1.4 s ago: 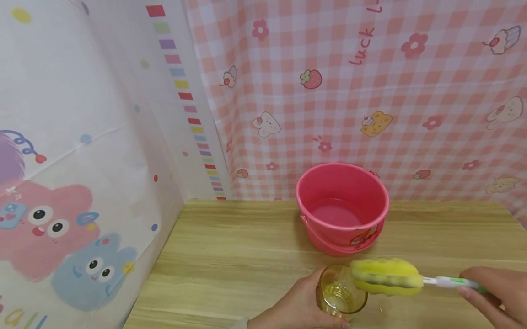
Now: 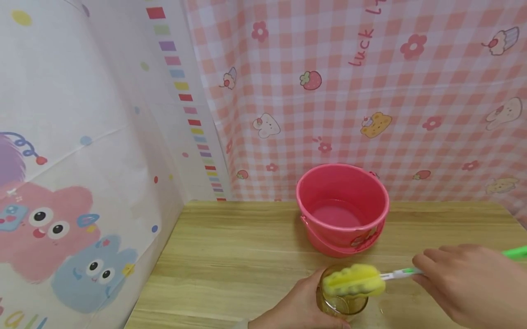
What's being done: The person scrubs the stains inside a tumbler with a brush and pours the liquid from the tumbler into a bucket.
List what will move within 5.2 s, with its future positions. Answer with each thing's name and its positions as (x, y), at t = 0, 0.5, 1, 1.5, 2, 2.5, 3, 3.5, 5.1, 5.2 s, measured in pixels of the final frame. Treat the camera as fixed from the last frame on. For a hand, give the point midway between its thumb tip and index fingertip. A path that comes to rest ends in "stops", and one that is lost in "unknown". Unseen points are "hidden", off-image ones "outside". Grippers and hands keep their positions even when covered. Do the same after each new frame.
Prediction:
yellow sponge brush with green handle: (395, 274) (388, 272) (382, 268) (374, 270) (363, 271) (349, 277) (341, 286) (337, 293) hidden hidden
right hand: (416, 277) (408, 271) (405, 262) (400, 266) (384, 266) (372, 268) (362, 269) (356, 275) unknown

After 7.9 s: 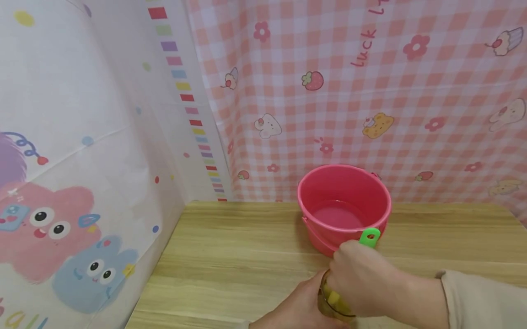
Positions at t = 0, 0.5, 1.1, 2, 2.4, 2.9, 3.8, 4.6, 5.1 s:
yellow sponge brush with green handle: (335, 297) (341, 290) (345, 295) (336, 296) (334, 297) (342, 285) (342, 295) (337, 286) (345, 276)
right hand: (348, 279) (355, 270) (364, 279) (360, 286) (351, 274) (360, 269) (368, 284) (357, 271) (363, 265)

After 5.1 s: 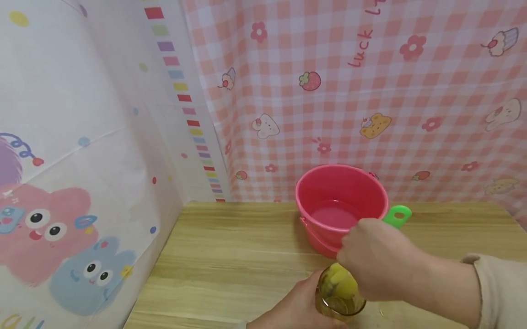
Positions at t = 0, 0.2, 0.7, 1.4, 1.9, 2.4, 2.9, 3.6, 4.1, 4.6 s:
yellow sponge brush with green handle: (343, 276) (348, 281) (346, 290) (336, 288) (342, 274) (351, 278) (347, 289) (335, 278) (339, 272) (348, 278)
right hand: (360, 265) (366, 268) (373, 283) (360, 278) (363, 264) (372, 266) (368, 278) (354, 262) (358, 257) (367, 267)

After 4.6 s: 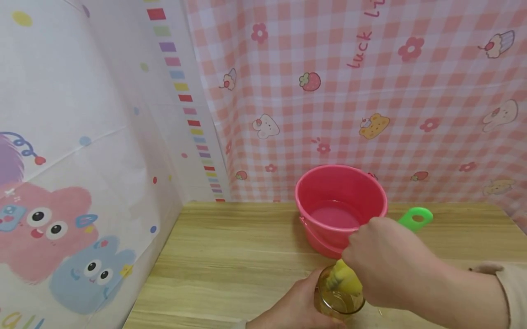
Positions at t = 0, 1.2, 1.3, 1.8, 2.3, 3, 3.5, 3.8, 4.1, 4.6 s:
yellow sponge brush with green handle: (348, 276) (333, 291) (333, 288) (340, 271) (354, 277) (345, 291) (337, 273) (342, 266) (351, 265) (372, 269)
right hand: (367, 265) (356, 277) (355, 273) (359, 257) (375, 265) (367, 279) (361, 260) (364, 253) (373, 253) (394, 262)

